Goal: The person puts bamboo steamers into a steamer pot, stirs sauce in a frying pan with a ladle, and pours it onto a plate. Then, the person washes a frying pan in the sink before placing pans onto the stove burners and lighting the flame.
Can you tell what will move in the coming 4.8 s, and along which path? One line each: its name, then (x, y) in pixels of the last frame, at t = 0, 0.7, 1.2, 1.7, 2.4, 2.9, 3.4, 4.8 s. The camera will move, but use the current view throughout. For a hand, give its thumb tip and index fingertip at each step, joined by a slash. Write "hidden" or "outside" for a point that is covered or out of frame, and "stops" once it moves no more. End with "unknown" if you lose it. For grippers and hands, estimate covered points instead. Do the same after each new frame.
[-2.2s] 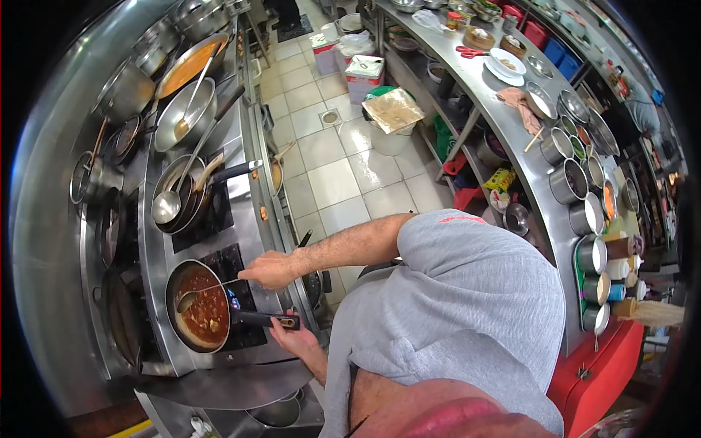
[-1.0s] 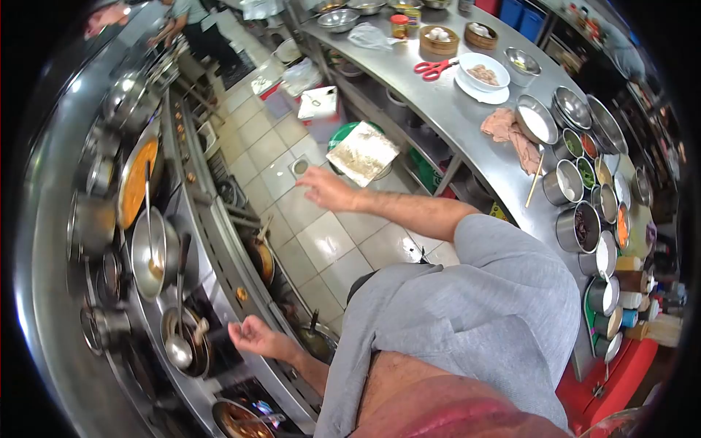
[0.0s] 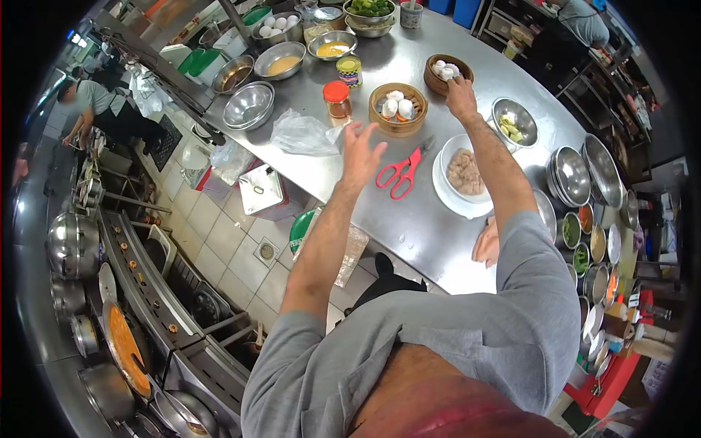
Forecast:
light bamboo steamer with dumplings: (396, 108) (387, 110) (242, 191) (143, 263) (109, 248) (101, 246) stops
darker bamboo steamer with buns: (447, 73) (442, 75) (402, 68) (176, 176) (98, 182) (88, 176) (75, 185) (55, 196)
domed steel steamer lid: (66, 244) (66, 244) (66, 244) (66, 244) (66, 244) (66, 244) (66, 244) (55, 257)
left hand: (384, 147)/(376, 127) (386, 141)/(378, 124) (249, 226)/(234, 214) (154, 280)/(144, 278) (116, 250)/(110, 254) (106, 244)/(102, 248) (106, 242)/(100, 247) (35, 263)/(36, 267)
right hand: (451, 93)/(448, 83) (451, 88)/(448, 78) (426, 89)/(417, 73) (200, 189)/(185, 179) (109, 171)/(103, 173) (97, 168)/(91, 170) (82, 174)/(78, 176) (60, 184)/(57, 187)

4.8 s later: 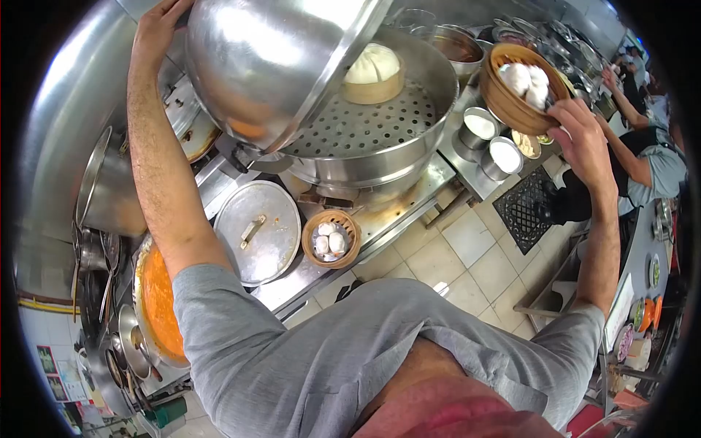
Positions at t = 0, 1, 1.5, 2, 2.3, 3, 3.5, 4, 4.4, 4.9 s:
light bamboo steamer with dumplings: (331, 239) (331, 239) (331, 239) (332, 242) (365, 251) (401, 87) (367, 122) hidden hidden hidden
domed steel steamer lid: (279, 60) (327, 67) (311, 77) (295, 86) (285, 75) (295, 65) (313, 62) (356, 66) (390, 73) (346, 82)
right hand: (557, 133)/(554, 111) (342, 120)/(341, 113) unknown

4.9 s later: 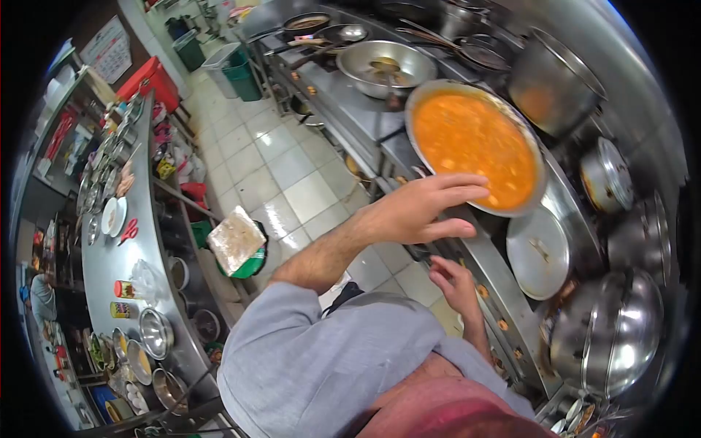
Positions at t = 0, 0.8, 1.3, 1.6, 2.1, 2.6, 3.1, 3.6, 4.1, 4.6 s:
sauce-stained metal ladle: hidden hidden (305, 22) (305, 22) (306, 18) (313, 12) (306, 21) (314, 9) (302, 20) (302, 12)
left hand: (469, 244)/(490, 201) (211, 109)/(205, 104) (191, 96)/(187, 95) (197, 72)/(196, 70) (225, 69)/(226, 67) (238, 23)/(241, 19) (252, 13)/(254, 7) stops
right hand: (433, 278)/(434, 261) (234, 84)/(235, 81) (223, 62)/(227, 62) (257, 35)/(265, 39) (275, 32)/(282, 31) (280, 30)/(283, 31) (282, 26)/(285, 28) (283, 22)/(289, 20) (277, 25)/(281, 26) (275, 23)/(279, 22)

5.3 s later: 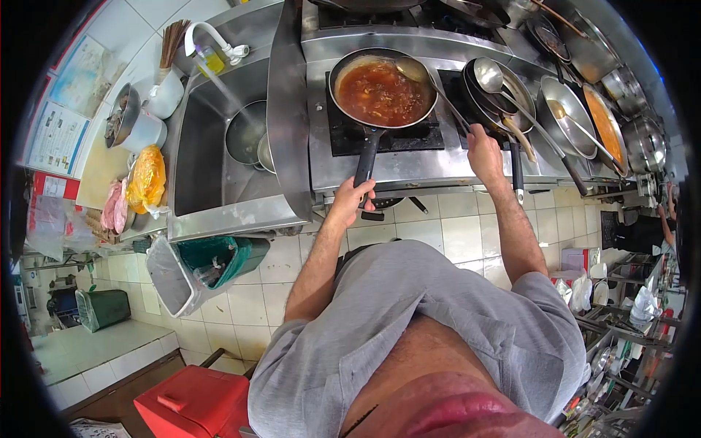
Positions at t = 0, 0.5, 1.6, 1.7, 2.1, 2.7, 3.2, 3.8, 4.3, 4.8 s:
sauce-stained metal ladle: (412, 69) (405, 70) (405, 76) (409, 62) (415, 70) (401, 91) (352, 106) (399, 60) (408, 71) (409, 115)
small steel bowl: (266, 152) (266, 152) (266, 152) (266, 152) (278, 150) (260, 170) (243, 186) stops
left hand: (372, 181)/(372, 183) (372, 181)/(371, 184) (350, 194)/(333, 167) (311, 189)/(298, 165) (258, 156)/(250, 154) (245, 155)/(245, 150) (240, 151)/(236, 140) (308, 164)/(306, 151) (377, 188)/(378, 182) (390, 190)/(388, 193)
right hand: (471, 137)/(472, 127) (456, 122)/(452, 108) (477, 144)/(477, 135) (475, 146)/(477, 137) (460, 160)/(463, 157) (426, 182)/(432, 176) (407, 162)/(409, 158) (432, 147)/(436, 137) (420, 178)/(422, 174) (428, 209)/(431, 204)

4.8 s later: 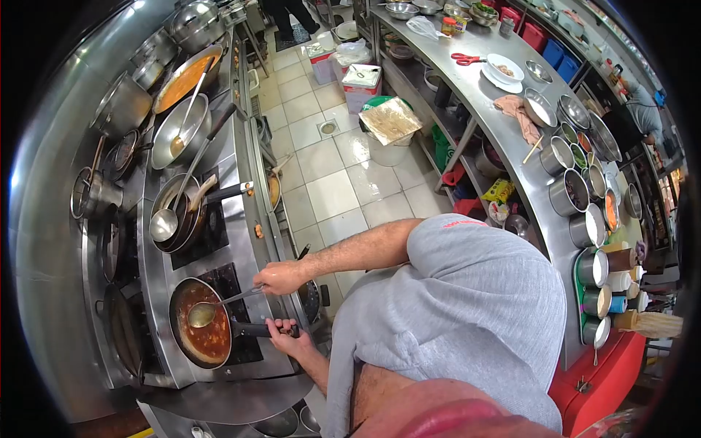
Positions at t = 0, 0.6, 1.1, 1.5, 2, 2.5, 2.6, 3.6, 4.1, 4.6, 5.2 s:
sauce-stained metal ladle: (203, 314) (181, 314) (184, 315) (191, 317) (165, 323) (169, 325) (171, 320) (174, 311) (190, 328) (192, 337) (181, 311)
right hand: (266, 293)/(263, 288) (250, 284)/(245, 279) (232, 276)/(226, 274) (224, 280)/(221, 278) (214, 280)/(206, 278) (223, 277)/(214, 273) (223, 274)/(211, 271) (206, 265)/(196, 266) (210, 289)/(209, 286) (212, 289)/(208, 289) (200, 261)/(194, 263)

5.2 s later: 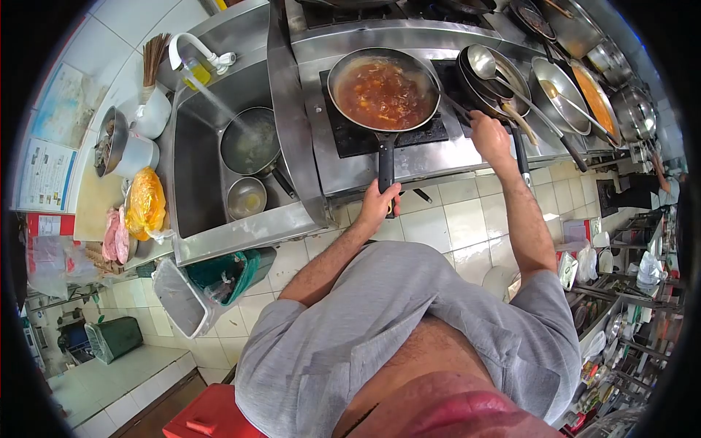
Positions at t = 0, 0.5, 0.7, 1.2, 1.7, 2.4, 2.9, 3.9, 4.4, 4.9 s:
sauce-stained metal ladle: (416, 79) (409, 67) (416, 68) (387, 91) (379, 113) (413, 74) (416, 103) (388, 62) (369, 88) (377, 98)
right hand: (477, 123)/(473, 114) (484, 131)/(480, 117) (482, 128)/(477, 112) (447, 117)/(443, 109) (438, 146)/(434, 147) (484, 89)/(483, 89) (462, 52)/(459, 52) (468, 107)/(469, 99) (455, 143)/(453, 137) (474, 133)/(464, 123)

